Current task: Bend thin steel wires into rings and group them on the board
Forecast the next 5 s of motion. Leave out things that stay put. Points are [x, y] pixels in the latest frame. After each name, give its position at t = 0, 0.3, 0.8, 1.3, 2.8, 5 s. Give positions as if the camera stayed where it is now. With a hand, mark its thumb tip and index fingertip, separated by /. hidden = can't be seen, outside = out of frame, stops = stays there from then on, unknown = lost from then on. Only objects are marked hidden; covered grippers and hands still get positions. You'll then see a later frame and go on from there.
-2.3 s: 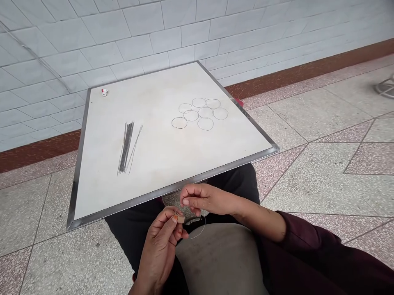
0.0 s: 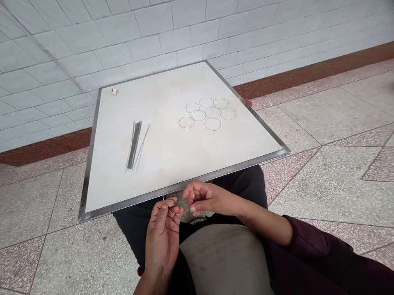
thin steel wire ring: [179, 201] [178, 202] [178, 201] [177, 204] [193, 210] [173, 220]
left hand: [168, 203]/[166, 206] [169, 203]/[166, 206] [167, 203]/[165, 206] [167, 204]/[166, 207] [181, 210]/[184, 217] [164, 224]/[169, 228]
right hand: [190, 211]/[185, 199] [189, 209]/[184, 199] [191, 198]/[183, 192] [191, 205]/[183, 194] [180, 210]/[183, 213] [173, 214]/[174, 221]

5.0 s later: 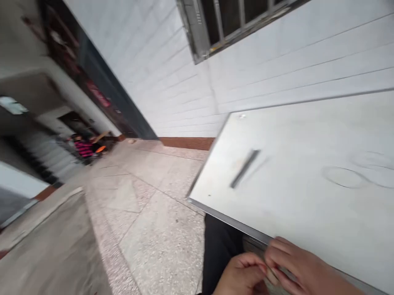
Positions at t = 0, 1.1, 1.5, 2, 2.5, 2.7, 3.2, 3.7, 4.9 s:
thin steel wire ring: [280, 275] [317, 276] [319, 278] [318, 284] [327, 292] [329, 294] outside outside outside
left hand: [272, 266]/[269, 276] [300, 245]/[303, 259] [303, 248]/[305, 259] [298, 247]/[305, 251] [316, 264]/[307, 255] [319, 269]/[306, 255] [315, 268]/[304, 253] [316, 281]/[313, 262] [314, 279]/[313, 260]
right hand: [278, 267]/[279, 277] [325, 260]/[322, 258] [331, 264]/[325, 260] [329, 269]/[324, 266] [311, 265]/[304, 263] [312, 268]/[301, 264] [314, 271]/[308, 269] [311, 276]/[308, 280] [316, 279]/[305, 281]

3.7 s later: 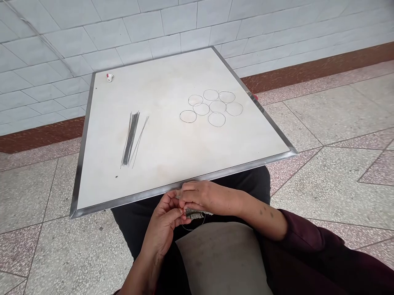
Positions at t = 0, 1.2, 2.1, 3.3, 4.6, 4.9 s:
thin steel wire ring: [193, 213] [193, 215] [188, 204] [174, 196] [173, 198] [186, 189]
left hand: [186, 208]/[184, 195] [185, 208]/[184, 193] [177, 203]/[174, 190] [162, 200]/[150, 187] [163, 196]/[152, 186] [177, 183]/[169, 177]
right hand: [183, 208]/[183, 211] [186, 208]/[182, 214] [185, 219]/[172, 189] [188, 210]/[183, 170] [183, 197]/[186, 194] [187, 182]/[190, 181]

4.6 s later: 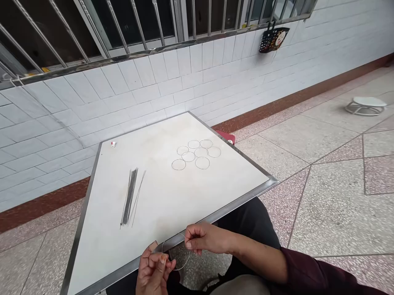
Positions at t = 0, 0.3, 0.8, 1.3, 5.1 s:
thin steel wire ring: [176, 253] [187, 240] [187, 230] [185, 219] [169, 157]
left hand: [165, 252]/[155, 244] [177, 235]/[170, 229] [170, 225]/[172, 223] [174, 227]/[171, 220] [159, 226]/[164, 215]
right hand: [184, 249]/[189, 247] [187, 231]/[190, 231] [193, 226]/[193, 226] [190, 217]/[191, 216] [167, 195]/[166, 198]

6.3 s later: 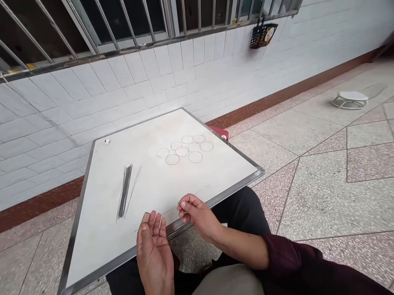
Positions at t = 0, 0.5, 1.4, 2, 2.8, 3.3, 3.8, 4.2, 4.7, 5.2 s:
thin steel wire: [175, 220] [174, 208] [164, 213] [169, 203] [176, 229] [177, 229] [185, 239] [185, 241] [186, 243] [190, 244]
left hand: [145, 223]/[147, 216] [160, 217]/[159, 209] [154, 215]/[155, 207] [153, 207]/[155, 199] [163, 215]/[172, 215] [159, 222]/[172, 216] [168, 228]/[183, 230] [168, 231]/[184, 234] [176, 236]/[187, 249] [179, 238]/[190, 254]
right hand: [180, 203]/[181, 207] [180, 204]/[182, 208] [180, 203]/[180, 205] [189, 189]/[183, 187] [184, 202]/[175, 191] [186, 209]/[179, 209] [183, 221]/[174, 225] [185, 225]/[173, 229] [184, 229]/[169, 230] [182, 234]/[173, 238]

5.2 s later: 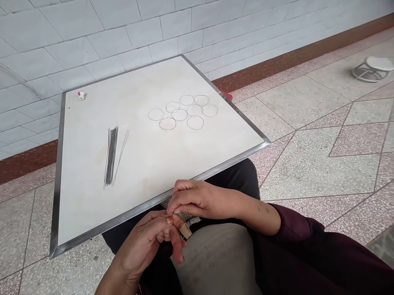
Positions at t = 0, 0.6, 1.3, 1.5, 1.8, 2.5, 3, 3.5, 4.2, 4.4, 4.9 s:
thin steel wire: [187, 223] [189, 221] [180, 201] [181, 201] [183, 201] [189, 204] [184, 200] [187, 201] [188, 200] [191, 203] [192, 204]
left hand: [174, 216]/[187, 234] [178, 215]/[186, 225] [166, 202]/[167, 204] [168, 202]/[168, 202] [172, 204]/[173, 206] [175, 206]/[178, 209] [172, 205]/[176, 205] [175, 208]/[179, 206] [176, 209]/[178, 206] [180, 211]/[180, 207] [182, 213]/[182, 209]
right hand: [177, 212]/[167, 216] [179, 210]/[173, 215] [189, 248]/[165, 176] [186, 239]/[165, 181] [194, 246]/[166, 183] [195, 236]/[170, 189] [195, 238]/[169, 174] [195, 236]/[171, 181] [201, 237]/[170, 176] [198, 235]/[171, 180] [199, 234]/[173, 182]

